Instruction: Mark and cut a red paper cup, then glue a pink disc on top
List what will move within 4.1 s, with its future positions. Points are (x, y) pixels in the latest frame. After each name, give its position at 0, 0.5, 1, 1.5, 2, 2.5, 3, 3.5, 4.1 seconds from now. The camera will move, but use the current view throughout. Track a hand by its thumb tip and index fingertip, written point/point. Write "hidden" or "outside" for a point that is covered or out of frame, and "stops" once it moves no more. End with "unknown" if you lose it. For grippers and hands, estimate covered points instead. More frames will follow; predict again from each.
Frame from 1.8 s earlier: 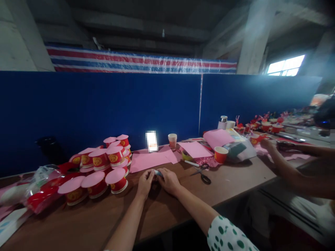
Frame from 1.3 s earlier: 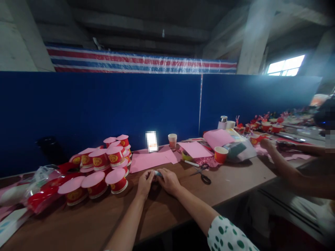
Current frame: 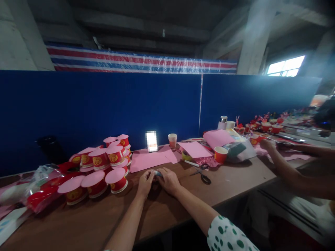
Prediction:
white and blue glue stick: (157, 174) (158, 174) (157, 174) (158, 174) (158, 174) (158, 174) (158, 174) (162, 167) (183, 164)
right hand: (158, 176)/(157, 172) (158, 176)/(156, 172) (158, 177)/(156, 173) (159, 177)/(156, 172) (159, 177)/(156, 173) (159, 177)/(156, 173) (160, 177)/(157, 173) (164, 171)/(162, 167) (185, 166)/(184, 164)

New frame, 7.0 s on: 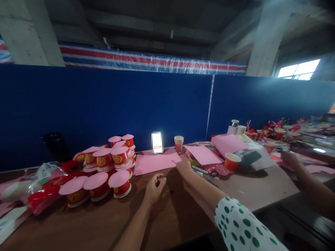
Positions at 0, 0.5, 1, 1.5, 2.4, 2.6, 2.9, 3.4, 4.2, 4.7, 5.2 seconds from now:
small pink paper square: hidden (173, 163) (164, 165) (157, 171) (160, 176) (161, 175) (161, 175) (165, 166) (158, 169) stops
left hand: (165, 178)/(164, 175) (165, 178)/(164, 175) (161, 175)/(159, 170) (159, 175)/(158, 172) (162, 178)/(160, 172) (163, 179)/(161, 174) (163, 178)/(161, 174) (163, 177)/(162, 178) stops

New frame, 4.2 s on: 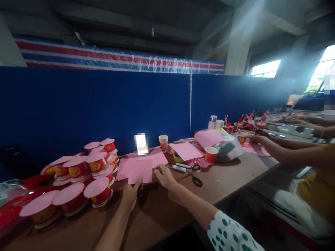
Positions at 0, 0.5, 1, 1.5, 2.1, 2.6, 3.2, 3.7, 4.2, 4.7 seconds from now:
black-handled scissors: (193, 176) (193, 176) (191, 173) (193, 172) (202, 163) (193, 170) (194, 176) (190, 180) (170, 175) (161, 166)
right hand: (157, 170)/(154, 170) (190, 179)/(187, 173) (196, 176)/(193, 174) (193, 175)/(192, 170) (204, 162)/(201, 161) (199, 173)/(194, 167) (195, 181)/(193, 176) (191, 188)/(188, 180) (169, 180)/(168, 173) (157, 166)/(159, 163)

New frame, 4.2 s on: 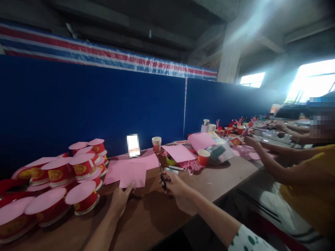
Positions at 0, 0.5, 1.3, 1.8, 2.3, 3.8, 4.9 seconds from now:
black-handled scissors: (162, 178) (154, 169) (156, 167) (154, 169) (151, 169) (146, 179) (145, 178)
small pink paper square: (133, 175) (134, 176) (141, 171) (139, 174) (135, 172) (129, 172) (128, 172)
left hand: (137, 183)/(135, 184) (136, 183)/(136, 183) (141, 178)/(139, 178) (142, 177)/(139, 171) (137, 174)/(135, 168) (132, 172)/(129, 168) (132, 173)/(129, 168)
right hand: (161, 183)/(160, 176) (150, 169)/(151, 165) (151, 171)/(153, 167) (149, 172)/(152, 168) (146, 170)/(148, 168) (141, 181)/(141, 178) (142, 181)/(140, 179)

